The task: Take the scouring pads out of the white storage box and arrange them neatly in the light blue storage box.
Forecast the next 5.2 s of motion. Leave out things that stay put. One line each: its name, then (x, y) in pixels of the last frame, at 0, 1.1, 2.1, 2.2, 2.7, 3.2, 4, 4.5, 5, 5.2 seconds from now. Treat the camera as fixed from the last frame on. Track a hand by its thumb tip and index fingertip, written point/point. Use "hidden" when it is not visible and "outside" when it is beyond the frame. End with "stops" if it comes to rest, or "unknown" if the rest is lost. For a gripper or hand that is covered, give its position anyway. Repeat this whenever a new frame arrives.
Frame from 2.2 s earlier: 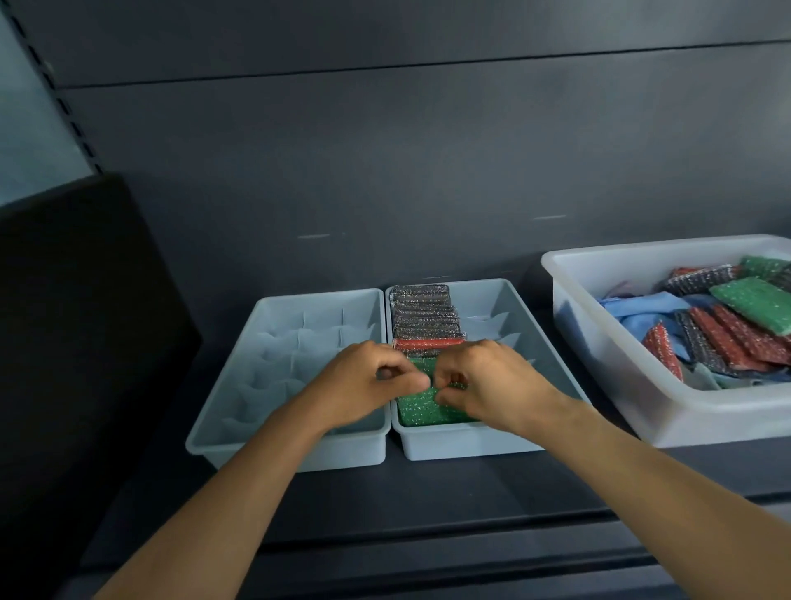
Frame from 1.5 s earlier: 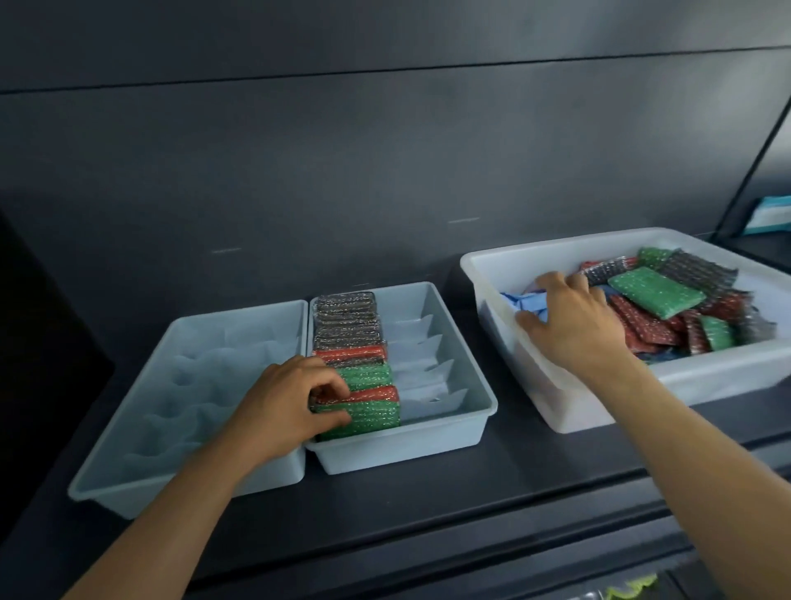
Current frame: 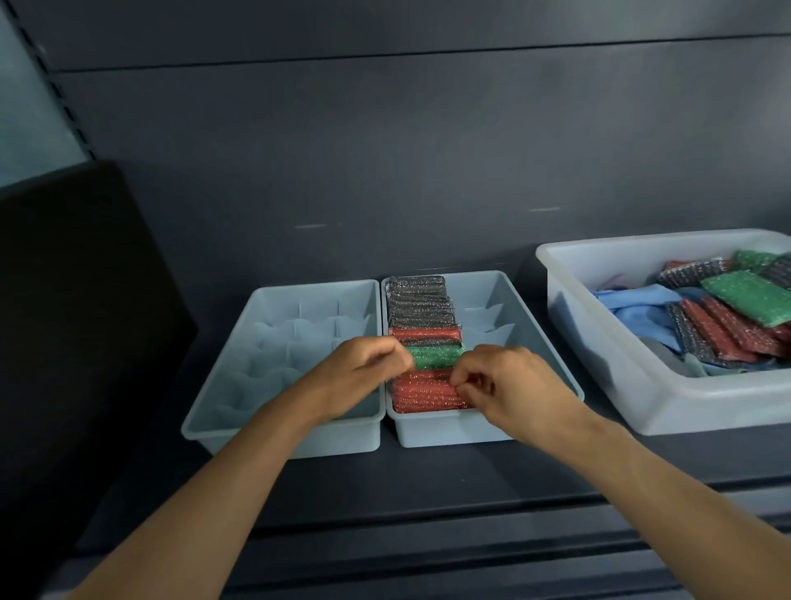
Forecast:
red scouring pad: (428, 393) (448, 397) stops
gray scouring pad: (693, 338) (693, 338) (556, 228) (511, 228) (477, 277) (473, 294) hidden hidden (457, 279) (457, 279)
green scouring pad: (750, 297) (752, 270) (674, 213) (651, 205) (595, 196) (524, 226) (468, 292) (484, 285) stops
red scouring pad: (716, 333) (716, 333) (716, 333) (716, 333) (716, 333) (716, 333) (716, 333) (716, 333) (687, 364) (689, 362)
red scouring pad: (748, 329) (748, 329) (748, 329) (748, 329) (748, 329) (748, 329) (748, 329) (748, 329) (728, 324) (726, 326)
left hand: (405, 361)/(415, 373) (681, 289)/(682, 283) (551, 212)/(556, 213) (507, 213)/(508, 205) (480, 261)/(484, 254) (466, 277)/(473, 270) (455, 285)/(465, 271) (541, 268)/(546, 254) (713, 359)/(675, 317) (697, 371)/(660, 334)
right hand: (460, 385)/(452, 388) (717, 280)/(710, 261) (670, 218)/(684, 219) (652, 214)/(672, 215) (606, 205)/(600, 198) (538, 242)/(544, 228) (489, 278)/(475, 272) (570, 281)/(561, 258) (710, 338)/(735, 315) (728, 330)/(725, 307)

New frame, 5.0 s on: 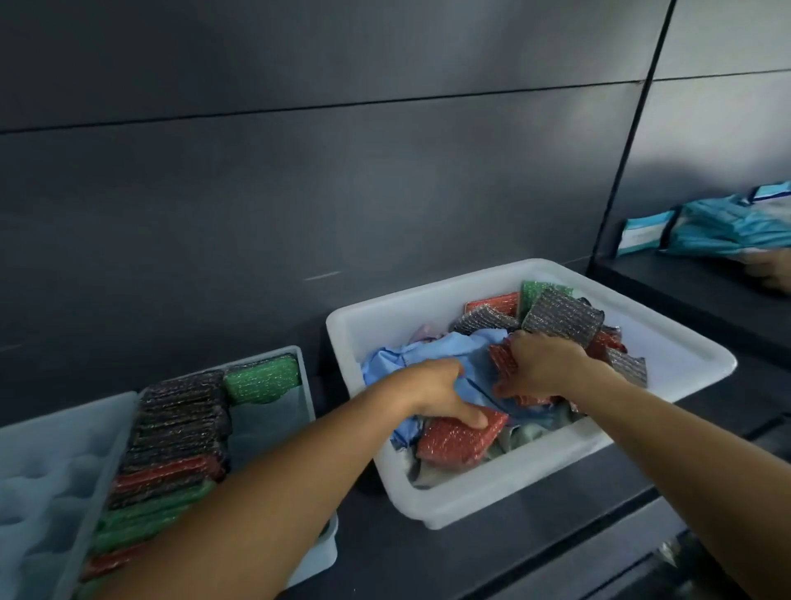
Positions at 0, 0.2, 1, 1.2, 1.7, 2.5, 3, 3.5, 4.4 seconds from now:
red scouring pad: (461, 437) (462, 434) (294, 344) (192, 341) (119, 386) (150, 382) (245, 376) (256, 400) (265, 397)
red scouring pad: (509, 369) (509, 371) (400, 308) (303, 301) (254, 378) (259, 391) (262, 381) stops
left hand: (486, 424)/(462, 372) (474, 440)/(450, 395) (297, 332)/(297, 322) (193, 330)/(192, 328) (123, 369)/(123, 372) (143, 380)/(151, 358) (254, 367)/(257, 348) (256, 392)/(256, 377) (480, 325)/(466, 309)
right hand: (492, 391)/(514, 358) (507, 378)/(507, 350) (412, 298)/(415, 306) (321, 310)/(318, 303) (268, 357)/(252, 356) (276, 375)/(268, 378) (279, 363)/(258, 355) (280, 374)/(281, 362) (535, 296)/(540, 267)

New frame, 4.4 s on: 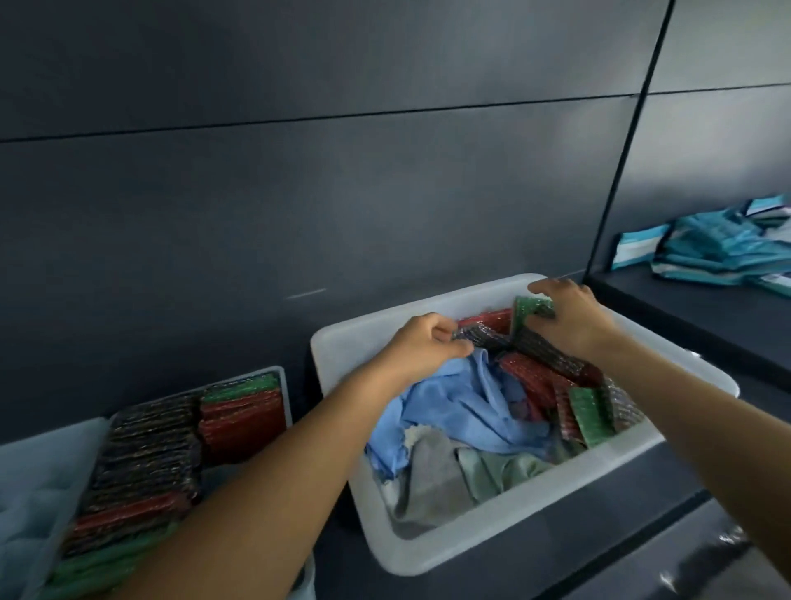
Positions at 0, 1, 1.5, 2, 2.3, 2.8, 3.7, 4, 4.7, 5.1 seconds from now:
gray scouring pad: (481, 334) (305, 325) (239, 413) (251, 439) (251, 437) (247, 440) hidden hidden (245, 430) (245, 430)
gray scouring pad: (544, 344) (428, 319) (334, 332) (284, 362) (267, 371) (283, 357) (230, 444) (232, 444) (247, 442) (247, 442)
left hand: (470, 349)/(457, 330) (287, 327)/(287, 321) (214, 421)/(218, 405) (228, 436)/(232, 422) (233, 439)/(227, 402) (225, 434)/(231, 411) (206, 426)/(215, 421) (209, 431)/(219, 424) (502, 367)/(500, 350) (532, 369)/(525, 359)
right hand: (528, 317)/(533, 285) (412, 307)/(428, 311) (298, 326)/(309, 322) (251, 359)/(262, 359) (240, 365)/(244, 366) (271, 355)/(281, 339) (240, 425)/(230, 405) (254, 428)/(243, 430) (536, 337)/(536, 316) (555, 344)/(566, 339)

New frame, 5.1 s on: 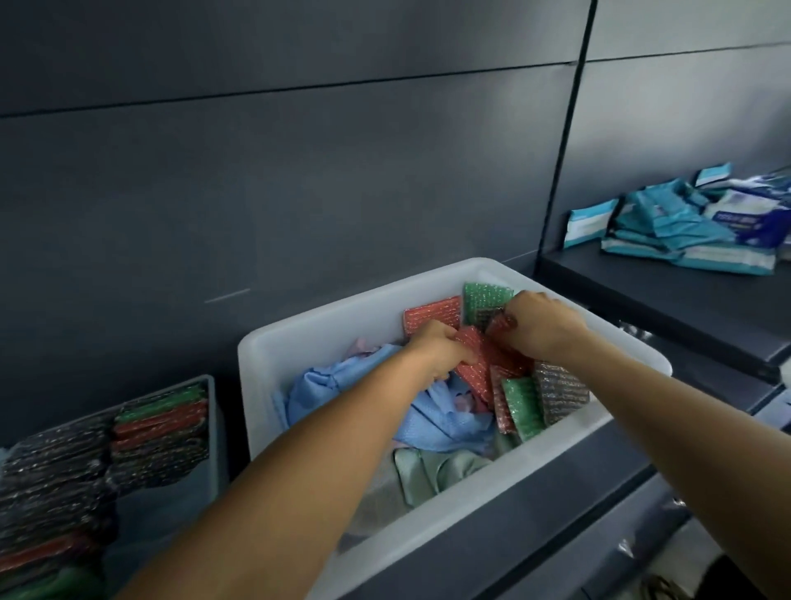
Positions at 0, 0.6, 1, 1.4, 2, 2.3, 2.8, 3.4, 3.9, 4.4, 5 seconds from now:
red scouring pad: (473, 359) (193, 360) (125, 483) (155, 477) stops
red scouring pad: (504, 339) (326, 310) (223, 348) (191, 373) (143, 485) (149, 502) (153, 492) stops
red scouring pad: (502, 398) (502, 398) (502, 398) (502, 398) (502, 398) (502, 398) (502, 398) (502, 398) (489, 381) (285, 377) outside
gray scouring pad: hidden hidden (495, 348) (495, 348) (495, 348) (495, 348) (495, 348) (512, 335) (501, 323) (408, 325) (92, 492)
left hand: (476, 357)/(469, 347) (169, 360)/(163, 324) (98, 487)/(78, 466) (132, 479)/(117, 474) (109, 478)/(121, 467) (101, 469)/(125, 457) (175, 438)/(190, 409) (504, 369)/(497, 367) (462, 371)/(465, 364) (247, 385)/(247, 377) outside
right hand: (499, 329)/(510, 323) (334, 273)/(352, 278) (231, 321)/(238, 295) (198, 351)/(206, 334) (132, 467)/(120, 459) (139, 476)/(138, 473) (236, 414)/(232, 387) (526, 341)/(529, 333) (519, 323)/(518, 312) (398, 289)/(412, 284) (149, 470)/(141, 464)

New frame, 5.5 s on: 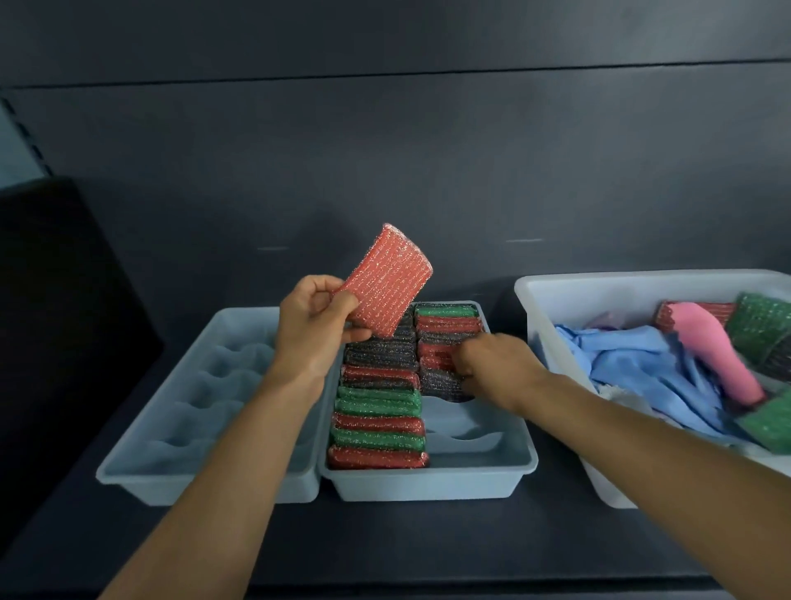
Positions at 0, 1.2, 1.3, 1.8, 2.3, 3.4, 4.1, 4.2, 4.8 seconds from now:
red scouring pad: (387, 280) (393, 276) (395, 280) (458, 355) (464, 389) (496, 390) stops
gray scouring pad: (446, 384) (439, 384) (439, 384) (471, 378) stops
green scouring pad: (772, 422) (772, 422) (772, 422) (772, 422) (772, 422) (772, 422) (726, 373) (700, 350) (477, 375)
gray scouring pad: outside outside outside outside outside outside outside outside (637, 290)
left hand: (353, 297)/(349, 288) (360, 294)/(355, 284) (362, 297)/(358, 288) (424, 355)/(432, 339) (422, 396)/(422, 357) (730, 341)/(732, 324) (729, 373)/(734, 357) (699, 345)/(703, 329) (472, 369)/(468, 334)
right hand: (472, 375)/(463, 369) (448, 385)/(448, 362) (448, 393)/(444, 362) (460, 359)/(457, 345) (484, 381)/(484, 373) outside/(787, 333) outside (780, 311)/(788, 306) (616, 282)/(623, 278)

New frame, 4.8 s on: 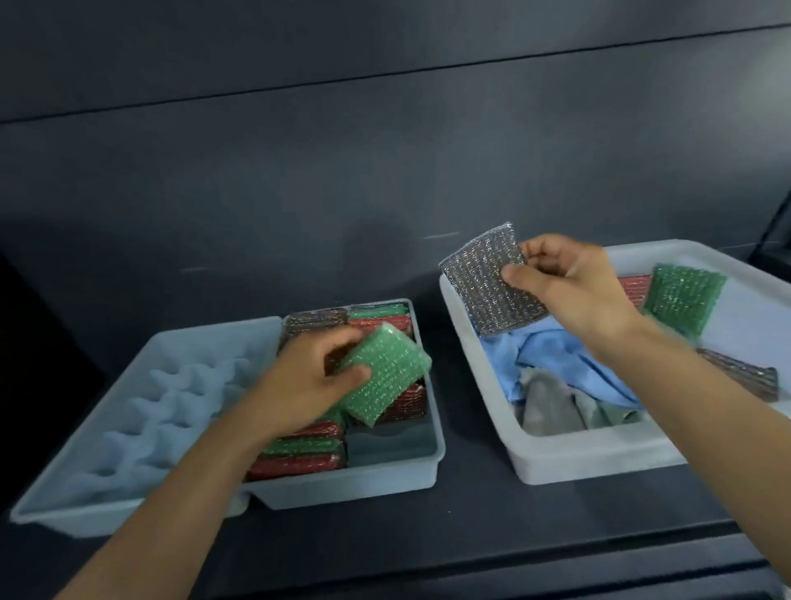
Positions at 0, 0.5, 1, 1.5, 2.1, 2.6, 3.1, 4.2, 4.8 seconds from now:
green scouring pad: (383, 372) (399, 411) (382, 398) (382, 398) (382, 398) (382, 398) (382, 398) (382, 398) hidden
gray scouring pad: (494, 280) (427, 316) (356, 405) (359, 420) hidden hidden hidden hidden hidden
red scouring pad: (634, 291) (634, 291) (634, 291) (634, 291) (634, 291) (642, 291) (617, 262) (399, 423) (389, 429)
gray scouring pad: (742, 374) (742, 374) (742, 374) (742, 374) (739, 382) (705, 324) (670, 302) (442, 298) (393, 353)
left hand: (375, 368)/(376, 334) (398, 404)/(409, 380) (357, 395)/(364, 389) (364, 386)/(370, 379) (581, 329)/(591, 321) (633, 278)/(621, 272) (606, 262)/(591, 252) (392, 425)/(397, 386) (390, 428)/(379, 401)
right hand: (502, 271)/(507, 266) (458, 303)/(468, 291) (380, 386)/(371, 370) (376, 407)/(368, 384) (752, 379)/(697, 329) (693, 302)/(724, 300) (663, 284)/(694, 294) (447, 283)/(454, 285) (398, 350)/(404, 333)

